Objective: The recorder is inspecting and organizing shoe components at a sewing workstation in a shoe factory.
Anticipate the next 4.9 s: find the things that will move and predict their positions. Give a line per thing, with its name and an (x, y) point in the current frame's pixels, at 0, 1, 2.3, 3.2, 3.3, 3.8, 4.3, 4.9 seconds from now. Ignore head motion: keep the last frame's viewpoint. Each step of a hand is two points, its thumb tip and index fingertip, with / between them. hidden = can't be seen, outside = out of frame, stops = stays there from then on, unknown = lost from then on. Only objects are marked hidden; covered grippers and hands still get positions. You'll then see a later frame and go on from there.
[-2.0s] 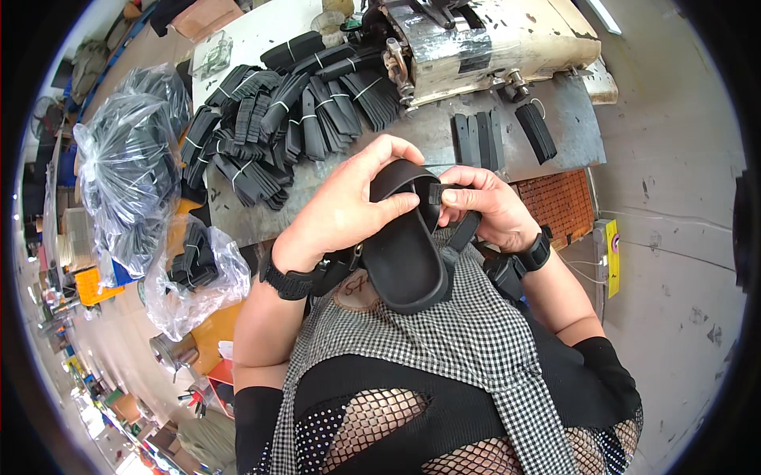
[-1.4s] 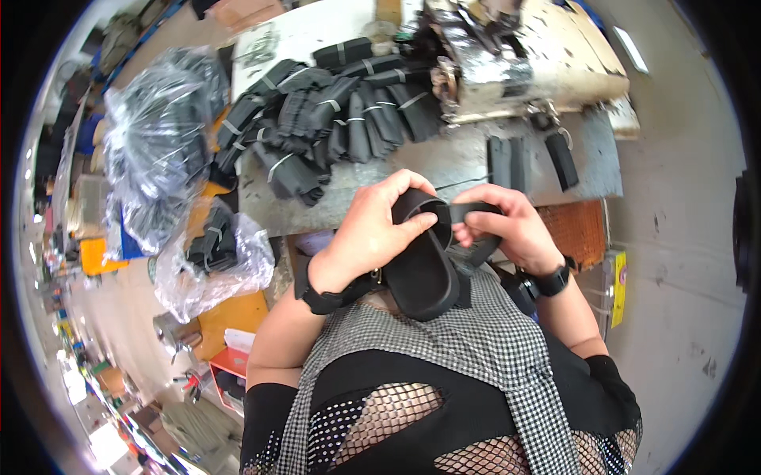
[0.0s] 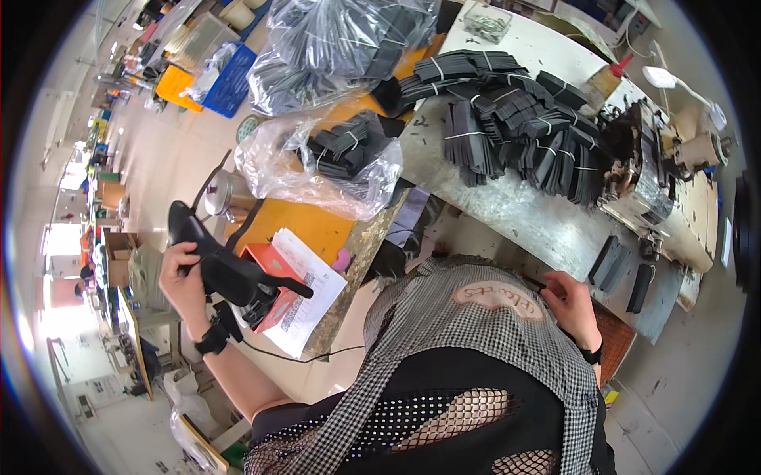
loose stack of black strap pieces: (609, 264) (609, 264) (606, 263) (604, 264) (610, 265) (623, 267) (623, 252) (599, 244)
left hand: (196, 264)/(193, 261) (398, 214)/(406, 190) (587, 261)/(586, 247) (589, 264)/(588, 251) (596, 260)/(594, 249) (619, 267)/(615, 266) (618, 251)/(620, 253) (603, 241)/(607, 245)
right hand: (545, 294)/(548, 279) (576, 308)/(585, 301) (595, 282)/(609, 282) (593, 283)/(603, 281) (600, 284)/(606, 281) (612, 284)/(614, 279) (601, 280)/(619, 270) (590, 273)/(596, 275)

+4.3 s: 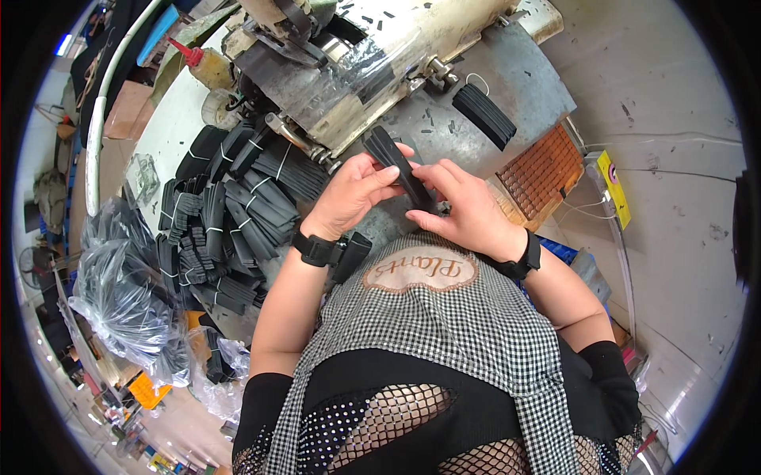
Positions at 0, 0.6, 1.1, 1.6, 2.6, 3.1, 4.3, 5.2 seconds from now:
loose stack of black strap pieces: (397, 169) (383, 176) (383, 180) (384, 182) (382, 176) (386, 178) (395, 174) (367, 189)
left hand: (395, 168)/(408, 151) (376, 178)/(391, 162) (382, 183)/(391, 162) (382, 185)/(391, 167) (381, 165)/(395, 160) (387, 165)/(401, 149) (380, 163)/(403, 151) (372, 171)/(381, 171)
right hand: (421, 211)/(423, 178) (424, 185)/(433, 171) (428, 183)/(431, 169) (425, 185)/(429, 171) (412, 202)/(419, 184) (413, 233)/(422, 215) (419, 197)/(414, 208) (412, 192)/(423, 180)

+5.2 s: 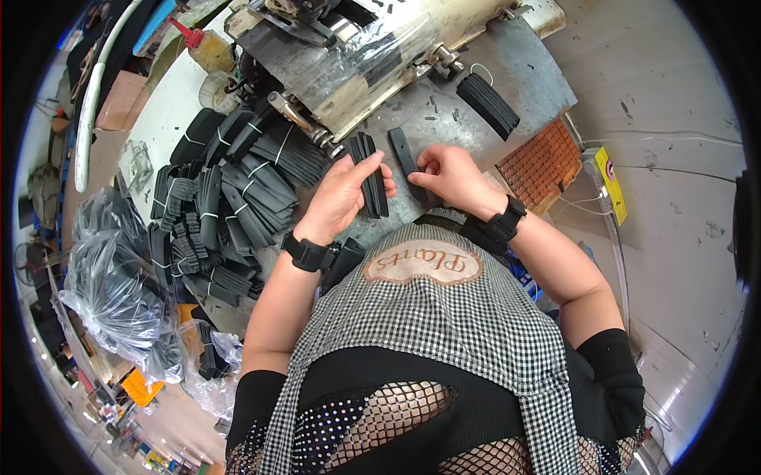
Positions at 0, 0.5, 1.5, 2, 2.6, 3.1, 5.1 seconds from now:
loose stack of black strap pieces: (370, 175) (384, 169) (392, 158) (394, 154) (392, 154) (407, 158) (351, 189)
left hand: (375, 158)/(384, 158) (389, 161)/(392, 154) (398, 148)/(399, 152) (394, 145)/(397, 147) (388, 142)/(395, 145) (398, 139)/(423, 139) (355, 178)/(362, 174)
right hand: (414, 180)/(425, 168) (414, 183)/(415, 182) (414, 184)/(421, 180) (427, 168)/(431, 167) (437, 164)/(437, 166) (431, 168)/(428, 165) (640, 160)/(631, 166)

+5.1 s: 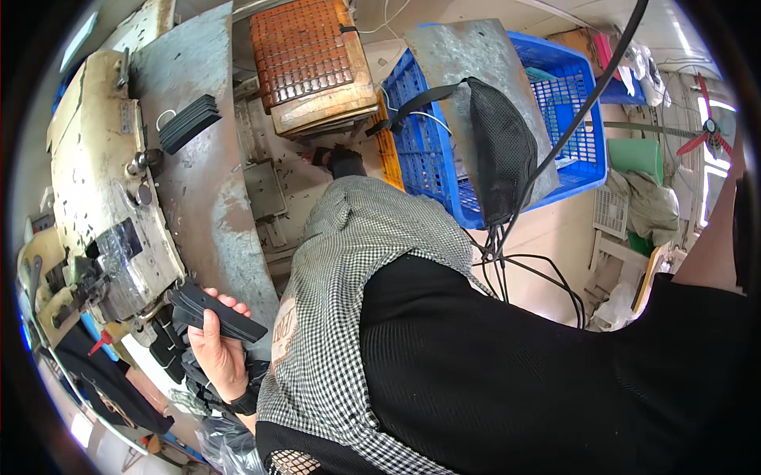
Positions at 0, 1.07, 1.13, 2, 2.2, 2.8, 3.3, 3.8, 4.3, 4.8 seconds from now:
loose stack of black strap pieces: (216, 313) (196, 278) (205, 271) (227, 243) (233, 234) (226, 243) (220, 253) (221, 241) (221, 240) (436, 209)
black mesh waist pouch: (499, 148) (499, 148) (499, 148) (540, 127) (549, 128) (514, 115) (520, 100) (524, 125) (523, 118) (523, 118)
left hand: (205, 311)/(210, 291) (192, 274)/(197, 237) (194, 272)/(200, 236) (214, 233)/(223, 209) (221, 224)/(230, 201) (216, 233)/(224, 212) (208, 244)/(214, 224) (209, 230)/(216, 211) (207, 227)/(214, 210) (456, 256)/(474, 178)
right hand: outside (219, 288)/(260, 288) (252, 259)/(286, 255) (552, 137)/(550, 145) (558, 139)/(559, 149) (564, 122)/(563, 119) (539, 120)/(551, 128) (541, 109)/(524, 94) (494, 48)/(488, 51) outside

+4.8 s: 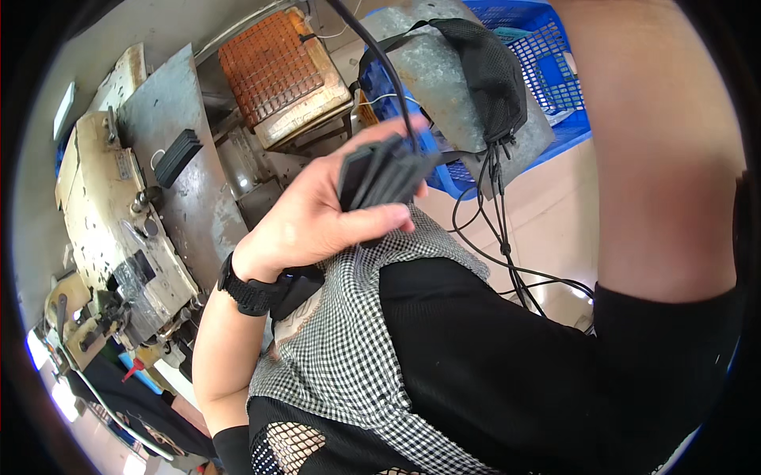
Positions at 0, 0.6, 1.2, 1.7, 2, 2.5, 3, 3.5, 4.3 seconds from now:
loose stack of black strap pieces: (383, 175) (99, 261) (89, 275) (145, 240) (131, 348) (178, 394) (184, 347) (186, 350) (173, 350)
left hand: (409, 217)/(421, 137) (111, 243)/(101, 221) (113, 252)/(82, 229) (164, 241)/(138, 225) (120, 335)/(113, 310) (160, 397)/(150, 369) (164, 360)/(156, 339) (163, 354)/(163, 340) (164, 361)/(152, 333)
right hand: outside (147, 73)/(171, 69) (68, 106)/(90, 87) unknown

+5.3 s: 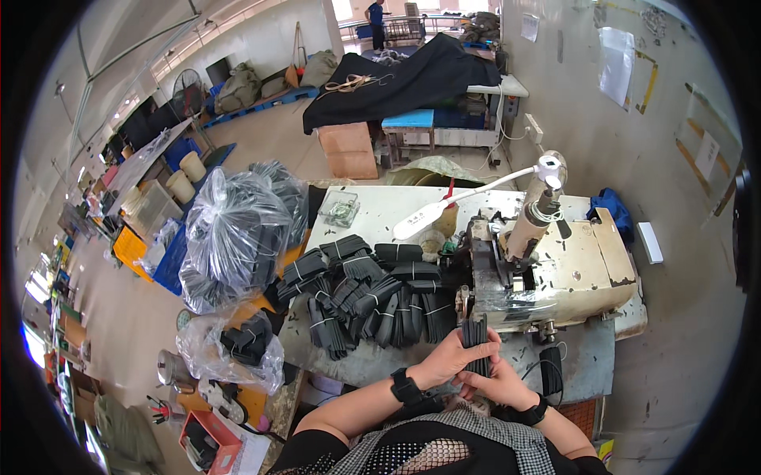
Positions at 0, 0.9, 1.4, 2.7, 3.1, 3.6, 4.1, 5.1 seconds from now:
loose stack of black strap pieces: (476, 347) (472, 386) (472, 394) (480, 387) (472, 388) (464, 339) (485, 350) (476, 364)
left hand: (494, 348)/(495, 347) (487, 401)/(493, 400) (486, 403)/(477, 416) (489, 407)/(480, 415) (482, 400)/(473, 411) (481, 340)/(486, 350) (499, 363)/(505, 357) (474, 333)/(475, 338)
right hand: (461, 378)/(461, 367) (469, 380)/(463, 357) (496, 399)/(493, 379) (485, 391)/(483, 366) (493, 392)/(488, 372) (470, 391)/(469, 368) (472, 384)/(469, 389) (483, 370)/(480, 380)

